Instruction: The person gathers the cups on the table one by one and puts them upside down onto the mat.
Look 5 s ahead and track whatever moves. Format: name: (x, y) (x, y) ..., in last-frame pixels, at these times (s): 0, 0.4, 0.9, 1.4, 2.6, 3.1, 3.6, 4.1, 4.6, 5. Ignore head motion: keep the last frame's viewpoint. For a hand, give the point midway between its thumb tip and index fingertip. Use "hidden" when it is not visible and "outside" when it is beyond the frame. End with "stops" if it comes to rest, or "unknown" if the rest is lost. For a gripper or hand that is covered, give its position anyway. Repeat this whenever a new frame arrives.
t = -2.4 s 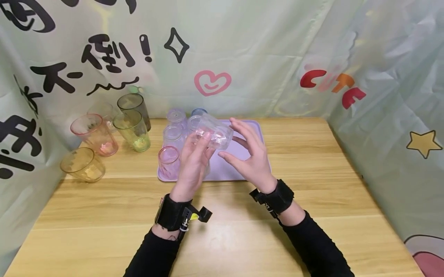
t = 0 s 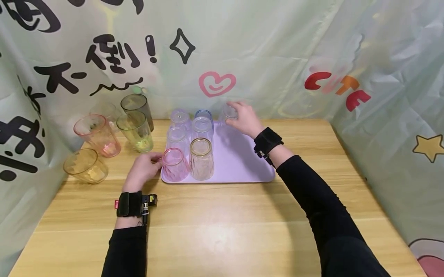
tall green glass cup: (137, 132) (137, 132) (137, 132) (137, 132) (137, 132) (137, 132) (137, 130) (136, 128) (135, 117) (145, 115)
left hand: (166, 158) (166, 160) (166, 160) (165, 158) (133, 129) (133, 128) (135, 126) (129, 122) (122, 117) (133, 114)
right hand: (230, 110) (227, 116) (224, 118) (229, 110) (275, 144) (275, 148) (274, 148) (274, 148) (269, 140) (257, 131)

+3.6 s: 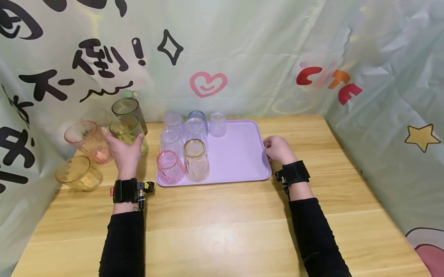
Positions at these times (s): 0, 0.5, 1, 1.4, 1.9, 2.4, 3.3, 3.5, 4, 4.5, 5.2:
tall green glass cup: (128, 134) (126, 132) (124, 121) (134, 118) (154, 116) (189, 121) (213, 120) (219, 114) (237, 108) (235, 124) (224, 134)
left hand: (127, 130) (120, 126) (112, 121) (123, 118) (147, 115) (180, 122) (170, 120) (156, 119) (150, 138) (158, 153) (161, 156)
right hand: (269, 146) (269, 146) (263, 138) (250, 129) (231, 131) (225, 134) (236, 125) (241, 117) (250, 102) (239, 111) (224, 123)

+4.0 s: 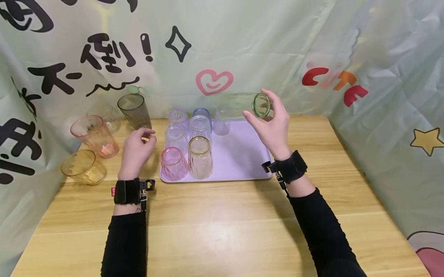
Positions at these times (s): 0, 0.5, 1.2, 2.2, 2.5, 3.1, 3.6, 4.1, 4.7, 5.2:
tall green glass cup: (243, 106) (240, 123) (228, 132) (225, 133) stops
left hand: (155, 134) (163, 149) (165, 152) (166, 152) (166, 152) (157, 142) (138, 119) (132, 109) unknown
right hand: (257, 101) (245, 110) (229, 121) (228, 118) (244, 112) (265, 127) (271, 139) (271, 143) stops

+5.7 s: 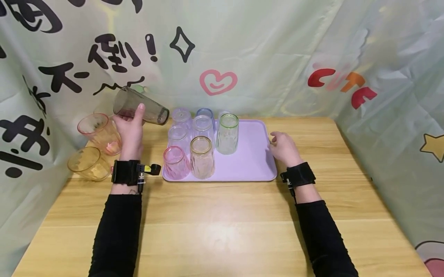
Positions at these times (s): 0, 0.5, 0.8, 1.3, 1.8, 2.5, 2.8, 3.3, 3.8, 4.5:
tall smoky gray glass cup: (141, 106) (150, 104) (162, 106) (180, 114) (196, 120) (223, 111) (239, 108) (248, 120) (242, 143) (233, 155)
left hand: (134, 104) (142, 104) (156, 108) (172, 115) (189, 118) (180, 117) (162, 114) (158, 133) (164, 147) (167, 152)
right hand: (274, 139) (270, 120) (259, 117) (225, 122) (215, 127) (245, 114) (261, 106) (263, 111) (245, 131) (232, 146)

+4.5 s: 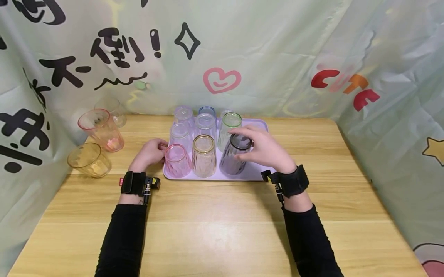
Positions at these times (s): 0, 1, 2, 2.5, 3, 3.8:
left hand: (168, 150) (168, 150) (129, 121) (92, 134) (83, 152) (92, 158)
right hand: (236, 145) (230, 148) (276, 125) (275, 141) (276, 145) (276, 145)

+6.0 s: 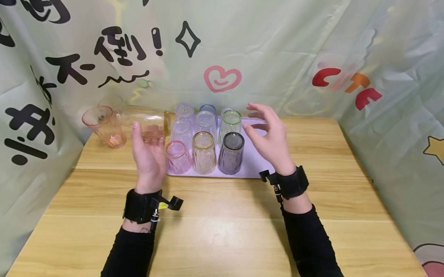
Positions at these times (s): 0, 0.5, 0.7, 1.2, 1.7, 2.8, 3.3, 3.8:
short amber glass cup: (146, 125) (188, 121) (201, 122) (219, 124) (223, 120) (266, 99) (257, 109) (251, 120)
left hand: (146, 123) (185, 120) (198, 121) (217, 123) (209, 125) (163, 138) (169, 147) (170, 148)
right hand: (251, 115) (234, 124) (229, 126) (228, 128) (236, 124) (270, 94) (262, 100) (255, 110)

